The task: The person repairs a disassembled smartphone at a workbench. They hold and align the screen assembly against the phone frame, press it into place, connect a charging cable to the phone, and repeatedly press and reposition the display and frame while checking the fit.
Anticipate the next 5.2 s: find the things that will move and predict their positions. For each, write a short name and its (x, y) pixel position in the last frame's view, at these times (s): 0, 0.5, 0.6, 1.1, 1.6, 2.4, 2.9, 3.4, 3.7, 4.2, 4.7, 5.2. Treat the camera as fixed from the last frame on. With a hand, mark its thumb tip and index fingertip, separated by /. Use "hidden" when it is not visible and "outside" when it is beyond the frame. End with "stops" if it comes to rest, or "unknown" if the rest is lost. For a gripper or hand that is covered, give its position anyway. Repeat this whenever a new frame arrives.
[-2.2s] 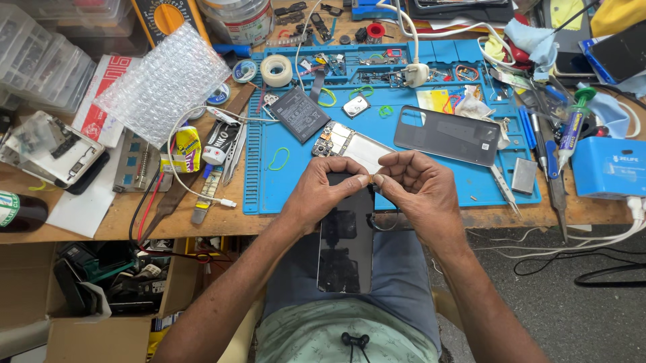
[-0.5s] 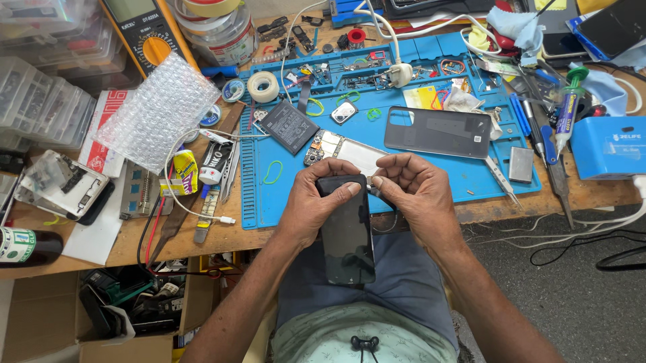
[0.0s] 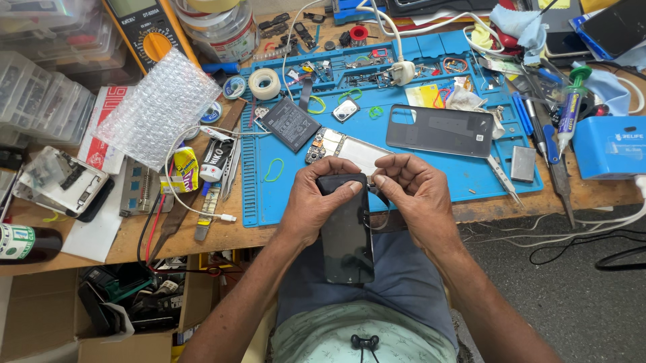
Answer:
black phone display panel: (346, 229) (350, 228) (352, 227) (361, 226) (359, 222) (351, 172) (396, 111) (451, 92) (458, 89) (427, 140) (275, 170) (259, 153)
flat black phone battery: (290, 124) (290, 124) (290, 124) (290, 124) (290, 124) (290, 124) (290, 124) (290, 124) (290, 124) (290, 124) (290, 124) (288, 106)
left hand: (359, 189)/(358, 174) (366, 191)/(366, 176) (368, 192)/(367, 177) (377, 193)/(375, 176) (377, 187)/(373, 174) (398, 152)/(384, 111) (371, 104)/(368, 80) (374, 79)/(369, 75) (407, 137)/(407, 124) (358, 149)/(372, 151) (250, 166)/(247, 160) (222, 162)/(221, 145)
right hand: (377, 180)/(378, 166) (379, 184)/(379, 161) (379, 184)/(380, 159) (387, 184)/(387, 160) (389, 179)/(394, 150) (410, 154)/(405, 122) (454, 131)/(462, 101) (479, 127)/(492, 94) (479, 133)/(500, 102) (438, 186)/(451, 160) (485, 113)/(494, 85) (323, 132)/(332, 100)

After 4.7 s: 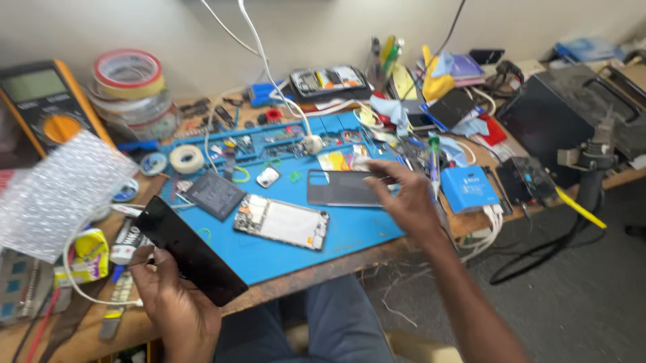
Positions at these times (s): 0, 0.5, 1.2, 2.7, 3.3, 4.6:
black phone display panel: (192, 251) (174, 237) (177, 242) (175, 241) (184, 233) (312, 189)
flat black phone battery: (215, 196) (208, 193) (291, 219) (280, 218) stops
left hand: (163, 251)/(159, 245) (130, 253)/(129, 234) (135, 257)/(134, 239) (137, 255)/(132, 232) (147, 244)/(144, 228) (254, 210)/(250, 209)
right hand: (367, 181)/(368, 161) (240, 208)/(246, 178) (322, 238)/(315, 208) (298, 215)/(279, 197) (295, 193)/(278, 186) (341, 214)/(335, 199)

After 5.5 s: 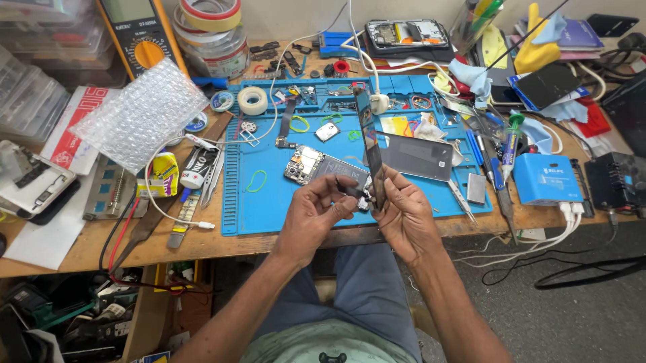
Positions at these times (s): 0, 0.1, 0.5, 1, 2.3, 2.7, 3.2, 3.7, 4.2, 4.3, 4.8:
black phone display panel: (369, 147) (369, 147) (369, 144) (386, 115) (369, 125) stops
black ribbon flex cable with small board: (287, 121) (287, 121) (287, 121) (287, 121) (287, 121) (287, 121) (314, 91) (339, 150) (354, 157) (366, 152) (341, 155)
left hand: (355, 202)/(357, 184) (354, 201)/(358, 191) (355, 199)/(350, 204) (323, 152)/(326, 154) (467, 321)/(463, 304) (267, 192)/(260, 185) (269, 181)/(265, 169) (343, 152)/(346, 149) (344, 164)/(359, 155) (335, 147)/(359, 144) (333, 158)/(341, 158)
right hand: (390, 181)/(378, 165) (389, 181)/(378, 166) (380, 189)/(391, 161) (394, 160)/(408, 121) (482, 154)/(484, 135) (340, 145)/(339, 138) (321, 133)/(321, 129) (362, 184)/(357, 174) (396, 175)/(391, 156) (401, 169)/(396, 153) (395, 177)/(391, 166)

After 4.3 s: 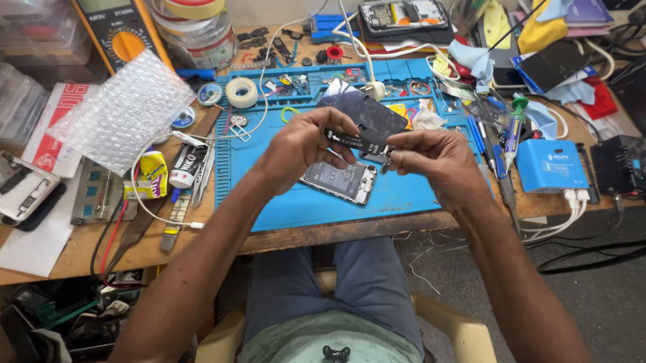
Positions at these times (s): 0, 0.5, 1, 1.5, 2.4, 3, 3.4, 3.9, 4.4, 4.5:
black ribbon flex cable with small board: (357, 144) (331, 150) (347, 162) (354, 164) (357, 165) (321, 159) (323, 157) stops
left hand: (326, 139)/(352, 135) (326, 150)/(334, 149) (349, 165)/(355, 162) (355, 168)/(361, 164) (356, 168)/(363, 166) (294, 148)/(302, 138) (284, 169)/(314, 151) (290, 169)/(313, 154) stops
right hand: (396, 159)/(391, 143) (391, 167)/(387, 155) (377, 164)/(374, 157) (377, 163)/(376, 158) (390, 192)/(374, 174) (360, 177)/(340, 159) (353, 179)/(330, 157) stops

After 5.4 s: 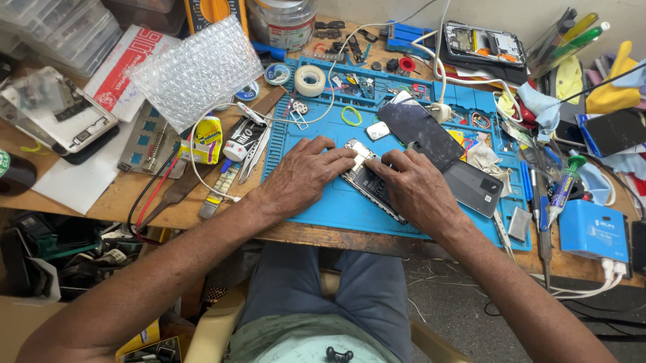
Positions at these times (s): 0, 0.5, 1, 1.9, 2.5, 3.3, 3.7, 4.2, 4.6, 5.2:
black phone display panel: (420, 131) (420, 131) (420, 131) (450, 117) (420, 148) (419, 155) (406, 149) stops
black ribbon flex cable with small board: (371, 167) (380, 172) (387, 179) (387, 179) (387, 179) (387, 179) hidden hidden hidden hidden
left hand: (324, 176)/(352, 160) (340, 172)/(364, 157) (336, 172)/(359, 159) (395, 152)/(403, 150) (380, 153)/(385, 149) (381, 150)/(382, 147) (367, 153)/(370, 144) (329, 172)/(350, 162) (326, 175)/(350, 163) (328, 178)/(352, 166)
right hand: (389, 184)/(368, 161) (394, 178)/(373, 160) (457, 144)/(455, 128) (466, 152)/(466, 140) (444, 159)/(450, 142) (423, 191)/(430, 154) (383, 173)/(380, 159) (378, 182)/(366, 170) (377, 188)/(364, 172) (378, 189)/(366, 173)

